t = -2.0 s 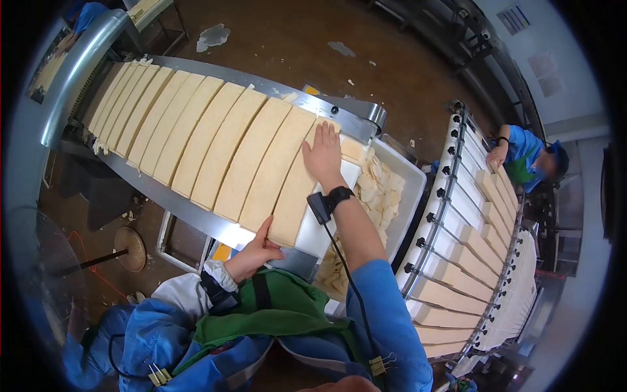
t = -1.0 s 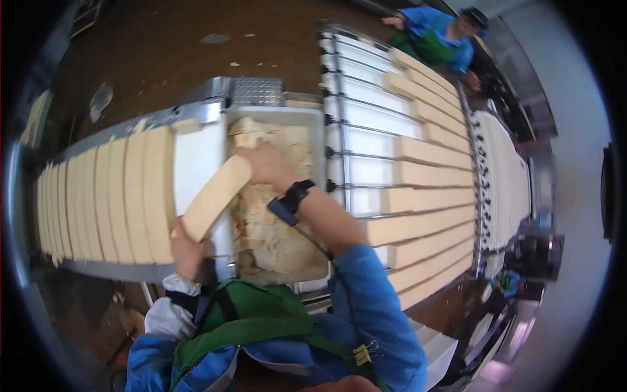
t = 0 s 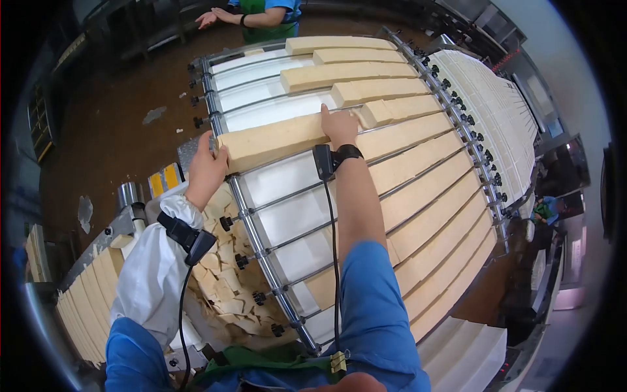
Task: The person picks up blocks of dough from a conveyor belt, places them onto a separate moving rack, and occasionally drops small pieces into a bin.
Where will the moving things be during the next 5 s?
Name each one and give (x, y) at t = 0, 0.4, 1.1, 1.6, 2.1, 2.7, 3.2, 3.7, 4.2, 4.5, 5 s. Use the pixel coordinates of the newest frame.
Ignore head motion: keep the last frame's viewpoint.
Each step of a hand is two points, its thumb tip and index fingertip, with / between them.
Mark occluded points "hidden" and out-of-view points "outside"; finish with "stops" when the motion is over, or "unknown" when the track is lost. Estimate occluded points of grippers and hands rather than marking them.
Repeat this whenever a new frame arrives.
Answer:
long dough block: (274, 140) (305, 131) (322, 127) (322, 127) (322, 127) (322, 127) (322, 127) (322, 127) (322, 127) (322, 127) hidden
long dough block: (111, 277) (111, 277) (111, 277) (125, 323) (143, 314) (175, 306) (257, 229) (287, 215) (317, 207) stops
small dough scrap: hidden hidden hidden hidden hidden hidden hidden hidden (218, 267) (197, 313) hidden
short dough chunk: hidden hidden hidden hidden hidden hidden hidden hidden (254, 241) (328, 238) hidden
left hand: (225, 148)/(212, 134) (264, 149)/(263, 139) (170, 335)/(156, 322) (169, 363)/(150, 342) (174, 353)/(149, 338) (182, 332)/(159, 314) (217, 284)/(189, 246) (227, 245)/(209, 227) (218, 277)/(208, 255) (206, 317)/(184, 298) (167, 352)/(152, 339)
right hand: (319, 109)/(337, 118) (307, 139)/(324, 123) (157, 310)/(151, 291) (117, 278)/(110, 256) (121, 271)/(121, 243) (192, 289)/(174, 277) (308, 225)/(302, 186) (258, 244)/(277, 235) (240, 256)/(274, 214) (314, 253)/(346, 224) (311, 241)/(337, 214)

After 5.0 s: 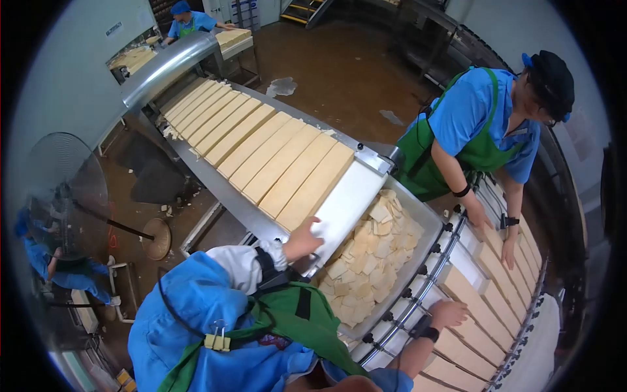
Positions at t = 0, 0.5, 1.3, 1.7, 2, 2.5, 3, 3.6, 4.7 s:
long dough block: (315, 186) (319, 184) (295, 172) (296, 179) (321, 205) (347, 240) (392, 340) (414, 355) (428, 369)
small dough scrap: hidden hidden hidden hidden hidden hidden hidden (392, 330) (381, 300)
left hand: (322, 241)/(317, 221) (301, 233)/(297, 216) (274, 210)/(273, 191) (277, 211)/(271, 191) (285, 218)/(285, 194) (313, 237)/(319, 214) (365, 341)/(386, 318) (389, 340)/(403, 319) (377, 299)/(396, 287)
right hand: (445, 300)/(469, 303) (336, 160)/(356, 156) (306, 150)/(324, 136) (313, 146)/(327, 136) (350, 181)/(374, 172) (375, 264)/(387, 254) (407, 364)/(425, 348) (398, 354)/(403, 358) (391, 375)/(417, 383)

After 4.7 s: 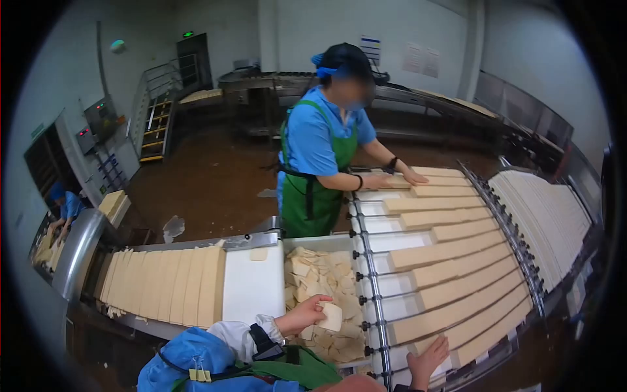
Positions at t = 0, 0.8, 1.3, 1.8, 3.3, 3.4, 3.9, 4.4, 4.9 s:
long dough block: (194, 286) (194, 286) (194, 286) (194, 286) (195, 289) (203, 288) (232, 289) (382, 337) (429, 365)
small dough scrap: (330, 317) (314, 308) hidden hidden hidden hidden hidden hidden hidden
left hand: (325, 318)/(332, 301) (309, 311)/(317, 291) unknown

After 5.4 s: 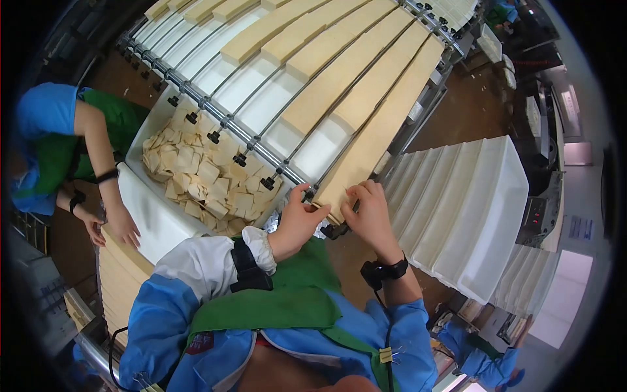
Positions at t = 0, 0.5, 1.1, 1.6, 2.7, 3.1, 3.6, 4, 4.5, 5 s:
long dough block: hidden hidden hidden (113, 281) (115, 283) (118, 274) (136, 248) (166, 186) (233, 121) (243, 112)
small dough scrap: hidden (319, 217) (206, 196) hidden hidden hidden hidden hidden hidden hidden
short dough chunk: hidden (334, 194) (333, 129) hidden hidden hidden hidden hidden hidden hidden
left hand: (327, 209)/(309, 188) (314, 216)/(309, 184) (198, 206)/(184, 181) (170, 221)/(159, 204) (157, 293)/(150, 285) (156, 285)/(150, 276) (164, 271)/(146, 262) (172, 230)/(151, 210) (211, 161)/(179, 137) (212, 151)/(196, 137)
right hand: (346, 203)/(352, 194) (330, 210)/(341, 169) (328, 145)/(337, 114) (329, 135)/(358, 97) (114, 250)/(105, 237) (111, 239)/(103, 220) (158, 213)/(140, 200) (209, 146)/(194, 123) (290, 91)/(275, 71) (242, 132)/(251, 115)

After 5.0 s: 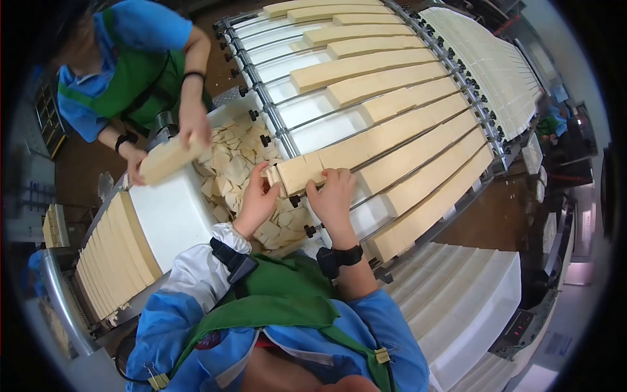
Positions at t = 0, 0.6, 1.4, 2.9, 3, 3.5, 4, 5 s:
long dough block: (321, 165) (347, 151) (347, 151) hidden hidden hidden hidden hidden
long dough block: (137, 235) (137, 235) (137, 235) (137, 235) (173, 217) (222, 189) (307, 132) (332, 121)
long dough block: hidden hidden (127, 235) (144, 232) hidden hidden hidden hidden
small dough scrap: (273, 177) (244, 189) hidden hidden hidden hidden hidden hidden
left hand: (278, 184)/(268, 163) (238, 195)/(229, 171) (179, 245)/(172, 233) (168, 264)/(152, 250) (171, 262)/(154, 247) (196, 222)/(181, 204) (276, 157)/(259, 125) (267, 148)/(259, 128)
right hand: (313, 182)/(326, 171) (321, 198)/(347, 159) (315, 185)/(337, 158) (159, 191)/(167, 165) (172, 202)/(170, 175) (251, 170)/(244, 147) (344, 119)/(353, 109) (283, 135)/(303, 112)

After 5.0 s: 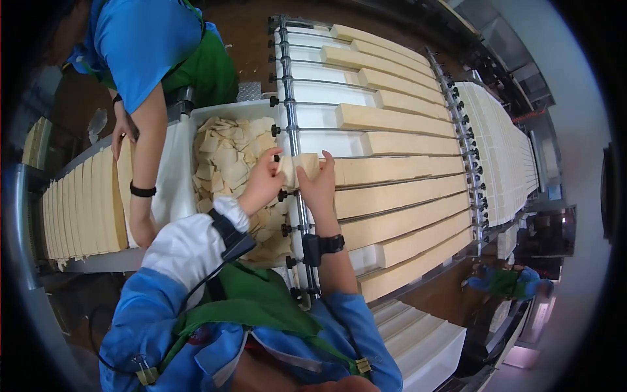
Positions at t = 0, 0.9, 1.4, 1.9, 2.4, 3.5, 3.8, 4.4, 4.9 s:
long dough block: (111, 199) (111, 199) (111, 199) (111, 203) (112, 202) (300, 290) (319, 289) (349, 285) (363, 281)
short dough chunk: (307, 168) (382, 142) hidden hidden hidden hidden hidden hidden hidden
left hand: (281, 173)/(279, 150) (184, 237)/(178, 221) (145, 246)/(132, 233) (124, 250)/(118, 233) (126, 244)/(119, 226) (251, 313)/(263, 279) (284, 321)/(290, 289) (303, 289)/(300, 264) (292, 290)/(304, 268)
right hand: (300, 167)/(327, 152) (350, 140)/(386, 128) (175, 177)/(177, 153) (113, 172)/(113, 150) (114, 162)/(120, 144) (347, 286)/(354, 262) (357, 279)/(358, 253) (328, 295)/(339, 291) (308, 297)/(345, 274)

